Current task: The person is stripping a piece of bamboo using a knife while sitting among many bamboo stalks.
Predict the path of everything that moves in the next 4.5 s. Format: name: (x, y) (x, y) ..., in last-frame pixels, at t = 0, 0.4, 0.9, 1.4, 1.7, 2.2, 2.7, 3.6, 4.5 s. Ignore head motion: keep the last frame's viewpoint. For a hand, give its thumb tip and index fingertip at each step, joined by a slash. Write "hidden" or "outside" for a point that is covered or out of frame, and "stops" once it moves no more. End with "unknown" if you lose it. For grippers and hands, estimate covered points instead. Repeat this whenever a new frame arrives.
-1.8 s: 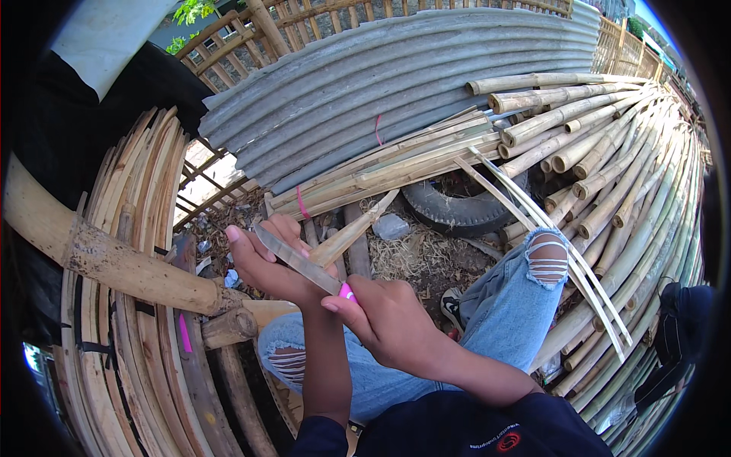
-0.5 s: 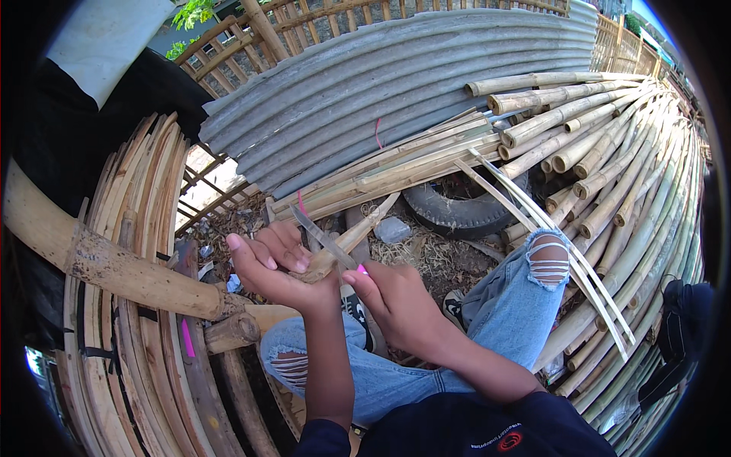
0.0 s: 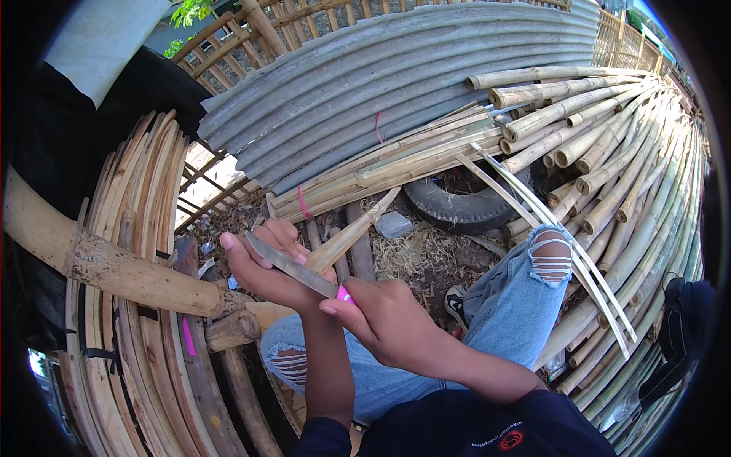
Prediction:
knife with pink handle: (313, 280) (314, 280) (313, 283) (312, 282) (332, 264) (320, 244) (328, 276) (321, 294) (313, 299)
split bamboo strip: (348, 234) (347, 235) (350, 234) (351, 232) (353, 231) (329, 238) (320, 236) (346, 219) (350, 222)
left hand: (221, 243)/(265, 260) (219, 239)/(267, 261) (220, 242)/(265, 259) (222, 242)/(265, 257) (220, 236)/(262, 258) (225, 253)/(265, 258) (250, 258)/(245, 234) (234, 263)/(228, 232) (216, 260)/(239, 239)
right hand: (325, 308)/(356, 312) (325, 305)/(358, 308) (328, 308)/(356, 308) (325, 310)/(354, 305) (342, 288)/(368, 296) (361, 317)/(340, 259) (374, 320)/(329, 280) (360, 323)/(317, 297) (356, 324)/(310, 301)

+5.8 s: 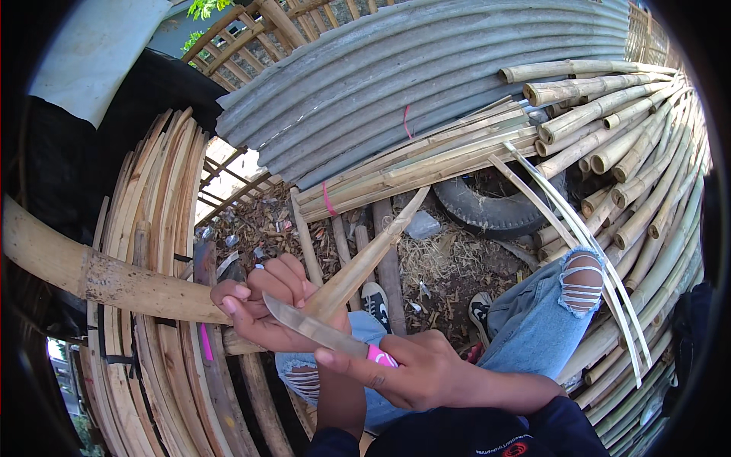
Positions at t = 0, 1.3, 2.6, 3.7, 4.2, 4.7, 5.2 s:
knife with pink handle: (335, 339) (334, 334) (342, 252) (315, 337) (316, 337) (315, 338) (319, 326)
split bamboo strip: (365, 262) (365, 261) (361, 262) (351, 266) (361, 262) stops
right hand: (374, 363)/(329, 344) (367, 368)/(327, 342) (330, 329)/(332, 314) (352, 378)/(314, 343) (345, 378)/(314, 346) (356, 366)/(310, 350) (347, 372)/(319, 338)

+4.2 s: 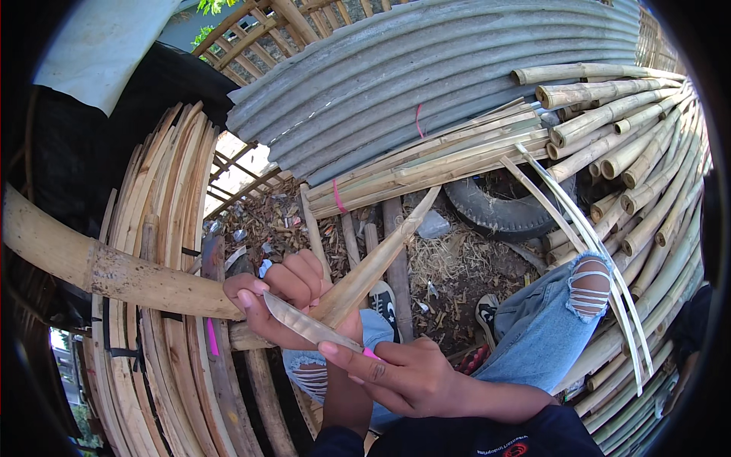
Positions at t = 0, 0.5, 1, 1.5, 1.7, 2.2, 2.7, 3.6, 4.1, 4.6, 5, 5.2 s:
knife with pink handle: (329, 336) (327, 337) (332, 325) (335, 332) (333, 336) (412, 237) (328, 335) (351, 323) (384, 289) (393, 301) (368, 319) (371, 300)
split bamboo strip: (377, 262) (377, 261) (373, 263) (374, 263) (372, 264) (373, 263) (376, 260) (343, 286) (319, 320) (314, 309) (374, 274) (377, 271)
left hand: (235, 292)/(261, 285) (235, 294)/(265, 285) (233, 294)/(258, 283) (237, 293)/(265, 284) (235, 295)/(260, 286) (238, 296)/(266, 288) (235, 293)/(258, 285) (249, 289)/(270, 280) (271, 279)/(285, 275) (262, 291)/(280, 281) (243, 298)/(267, 285) (239, 305)/(262, 294)
right hand: (356, 378)/(328, 345) (366, 365)/(323, 350) (358, 372)/(332, 338) (362, 378)/(338, 344) (363, 378)/(335, 343) (424, 298)/(418, 247) (365, 380)/(337, 341) (378, 372)/(344, 347) (408, 344)/(385, 310) (402, 324)/(395, 330) (386, 338)/(387, 366) (383, 325)/(385, 347)

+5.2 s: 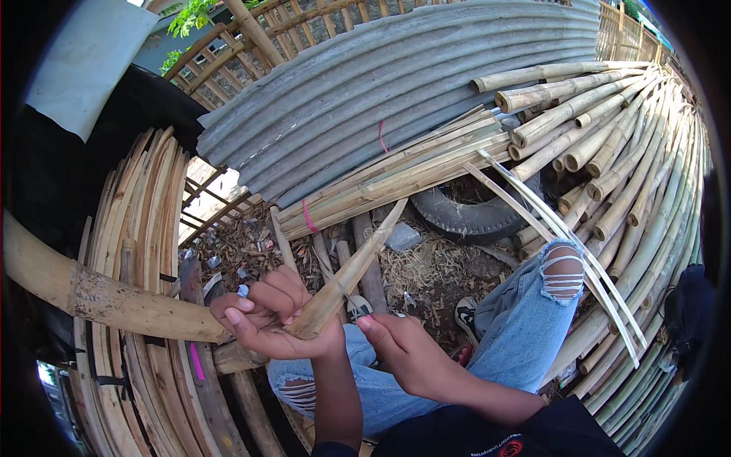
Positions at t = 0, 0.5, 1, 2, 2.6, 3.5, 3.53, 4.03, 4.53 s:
knife with pink handle: (349, 302) (330, 318) (326, 329) (331, 316) (327, 330) (322, 335) stops
right hand: (363, 324)/(369, 348) (346, 347)/(362, 370) (341, 356)/(349, 363) (341, 343)/(346, 366) (340, 356)/(350, 366) (338, 359)/(354, 372) (338, 361)/(353, 373) (340, 364)/(354, 375) (340, 364)/(347, 369)

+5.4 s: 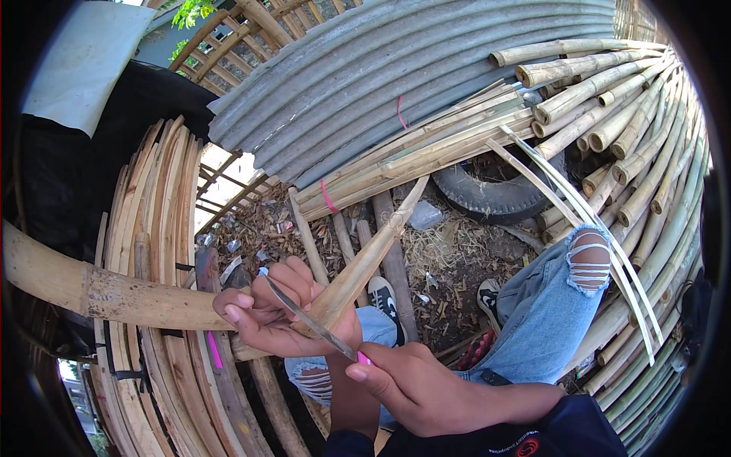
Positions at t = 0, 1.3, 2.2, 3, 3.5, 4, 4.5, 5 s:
knife with pink handle: (332, 339) (342, 337) (337, 343) (339, 336) (349, 320) (362, 311) (362, 304) (385, 269)
right hand: (354, 368)/(367, 377) (359, 360)/(378, 379) (352, 369)/(367, 381) (357, 360)/(376, 377) (366, 343)/(382, 363) (374, 333)/(380, 349) (377, 324)/(384, 342) (394, 277)/(397, 301)

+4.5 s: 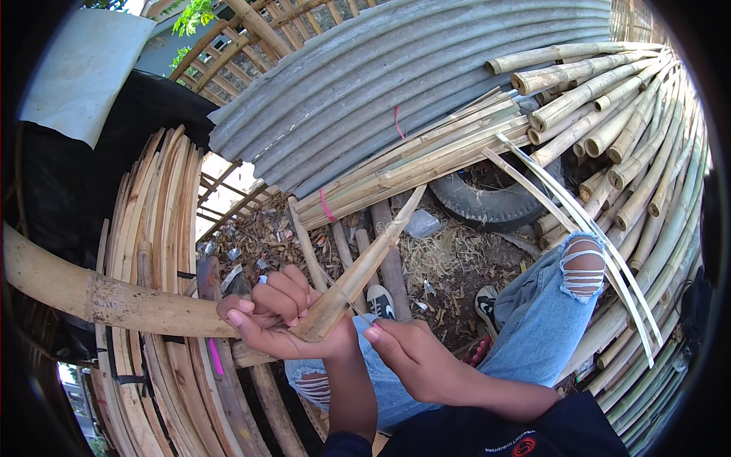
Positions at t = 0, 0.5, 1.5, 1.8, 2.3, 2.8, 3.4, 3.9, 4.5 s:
knife with pink handle: (358, 312) (381, 278) (389, 245) (377, 248) (389, 245) (357, 273) (404, 229) (411, 231) (402, 224)
split bamboo strip: (364, 266) (364, 266) (357, 266) (355, 260) (356, 255) (355, 256) (363, 250) (364, 254) (357, 257)
left hand: (225, 316)/(249, 302) (224, 317)/(254, 304) (212, 307)/(234, 292) (211, 308)/(232, 293) (208, 307)/(235, 301) (209, 308)/(236, 301) (211, 302)/(236, 292) (215, 301)/(240, 288) (214, 305)/(233, 296)
right hand: (371, 331)/(379, 348) (389, 286)/(393, 309) (395, 257)/(397, 274) (387, 259)/(394, 275) (400, 258)/(403, 283) (371, 279)/(388, 301) (411, 238)/(417, 260) (415, 240)/(416, 259) (410, 234)/(413, 257)

